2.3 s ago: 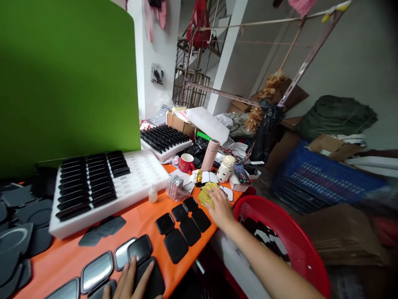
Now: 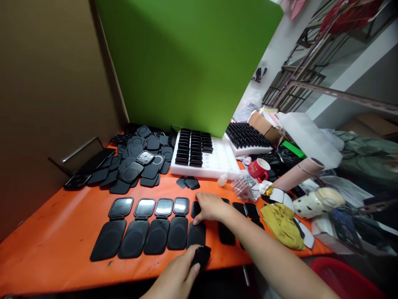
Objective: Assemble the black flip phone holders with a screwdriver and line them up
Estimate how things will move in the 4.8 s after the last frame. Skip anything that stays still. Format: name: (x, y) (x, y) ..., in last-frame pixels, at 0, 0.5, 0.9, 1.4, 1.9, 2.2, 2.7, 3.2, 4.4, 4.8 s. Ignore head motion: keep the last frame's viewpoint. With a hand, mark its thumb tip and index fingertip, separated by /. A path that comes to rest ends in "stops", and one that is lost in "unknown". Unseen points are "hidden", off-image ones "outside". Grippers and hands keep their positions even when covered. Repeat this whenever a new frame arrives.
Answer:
black flip phone holder: (137, 230) (137, 230) (137, 230) (137, 230) (137, 230) (137, 230) (137, 230) (137, 230) (137, 231) (127, 242)
black flip phone holder: (178, 225) (178, 225) (178, 225) (179, 226) (178, 228) (172, 239) (174, 243) (171, 232) stops
black flip phone holder: (197, 226) (194, 237) (192, 239) (187, 239) stops
black flip phone holder: (201, 257) (205, 263) (202, 281) (188, 277) (188, 276) (188, 276) (170, 286) (165, 277) (147, 275) (148, 275)
left hand: (199, 267)/(205, 252) (199, 273)/(207, 258) (194, 294)/(208, 280) (181, 291)/(190, 282) (182, 287)/(188, 282) (183, 287)/(192, 272) (166, 293)/(174, 289) (160, 284)/(172, 260) (139, 278)/(152, 257) (140, 277)/(151, 255)
right hand: (195, 226)/(197, 201) (196, 221)/(197, 219) (196, 258)/(191, 232) (175, 223)/(180, 197) (177, 219)/(183, 203) (172, 232)/(170, 221) (169, 229)/(168, 223) (157, 225)/(165, 200) (133, 225)/(147, 200) (123, 230)/(130, 220)

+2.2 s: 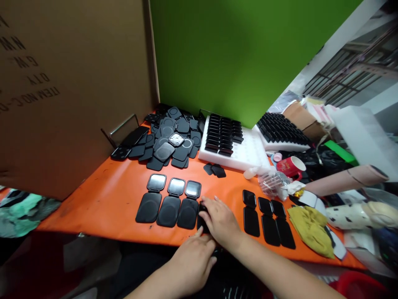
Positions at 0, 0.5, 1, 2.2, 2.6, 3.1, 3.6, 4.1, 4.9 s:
black flip phone holder: (151, 200) (151, 200) (151, 200) (151, 200) (151, 200) (151, 200) (149, 201) (142, 208) (141, 213)
black flip phone holder: (170, 203) (170, 203) (170, 203) (169, 204) (164, 211) (165, 212) (173, 200) stops
black flip phone holder: (216, 252) (202, 257) (197, 248) (181, 242) (182, 242) (172, 264) (159, 236) (160, 237) (143, 245)
left hand: (214, 261)/(221, 250) (202, 262)/(207, 260) (194, 253)/(203, 235) (178, 244)/(187, 229) (177, 243)/(186, 227) (165, 268)/(174, 256) (155, 236)/(164, 224) (156, 234)/(164, 221) (144, 250)/(148, 241)
right hand: (204, 212)/(200, 202) (202, 208)/(199, 203) (189, 203)/(194, 182) (168, 198)/(178, 178) (162, 201)/(167, 193) (158, 213)/(162, 208) (147, 195)/(155, 174) (131, 209)/(141, 199) (141, 219)/(140, 217)

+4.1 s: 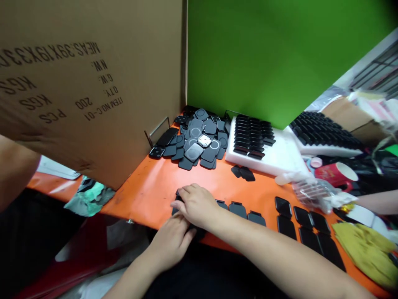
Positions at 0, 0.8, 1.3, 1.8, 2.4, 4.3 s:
black flip phone holder: (178, 204) (177, 209) (178, 206) (285, 135) (270, 142) (276, 142)
black flip phone holder: (238, 211) (238, 211) (238, 211) (238, 211) (238, 211) (254, 211)
black flip phone holder: (256, 219) (256, 219) (256, 219) (256, 219) (256, 219) (275, 226)
black flip phone holder: (197, 233) (183, 239) hidden hidden (277, 130) (275, 147)
left hand: (193, 230)/(199, 219) (185, 244)/(186, 235) unknown
right hand: (172, 204)/(178, 195) (179, 214)/(177, 212) (183, 208)/(177, 204) (286, 135)/(282, 134) (272, 141)/(269, 141) (257, 235)/(253, 212)

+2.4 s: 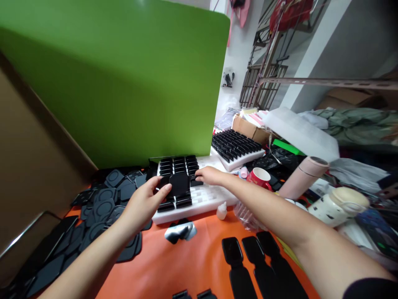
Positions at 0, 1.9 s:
black flip phone holder: (182, 295) outside
black flip phone holder: (206, 295) outside
black flip phone holder: (177, 184) (198, 188)
left hand: (171, 185)/(170, 183) outside/(189, 284)
right hand: (197, 180)/(196, 180) outside

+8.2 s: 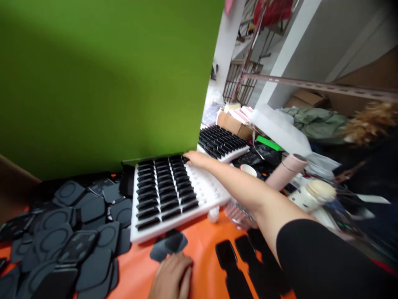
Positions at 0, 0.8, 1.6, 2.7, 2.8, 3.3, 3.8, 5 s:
black flip phone holder: (233, 270) outside outside outside outside outside outside outside
black flip phone holder: (255, 266) (264, 284) (231, 282) (231, 285) (231, 285) (231, 285) (231, 285) (217, 260)
black flip phone holder: (271, 262) (271, 262) (271, 262) (269, 261) (266, 261) (268, 284) outside (260, 206)
left hand: (190, 269)/(194, 263) (242, 287)/(225, 243) outside/(187, 294) outside outside outside outside (222, 262)/(219, 254)
right hand: (187, 162)/(184, 157) (262, 278)/(235, 238) (223, 259)/(220, 250) (274, 265)/(251, 229) (273, 270)/(249, 229) (274, 287)/(268, 258) outside/(269, 298) (289, 218)/(277, 218)

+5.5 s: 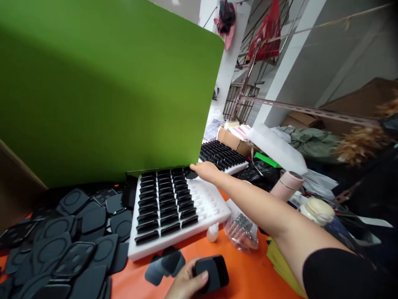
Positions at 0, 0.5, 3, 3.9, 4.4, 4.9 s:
black flip phone holder: hidden hidden outside (193, 183) (196, 186) (196, 186)
left hand: (207, 273)/(210, 263) (204, 269)/(206, 258) (205, 269)/(208, 259) (208, 267)/(211, 258) (206, 272)/(210, 260) (183, 293)/(189, 276)
right hand: (198, 171)/(194, 170) (189, 177)/(189, 177) outside (193, 186)/(194, 188) (200, 192)/(195, 184) outside

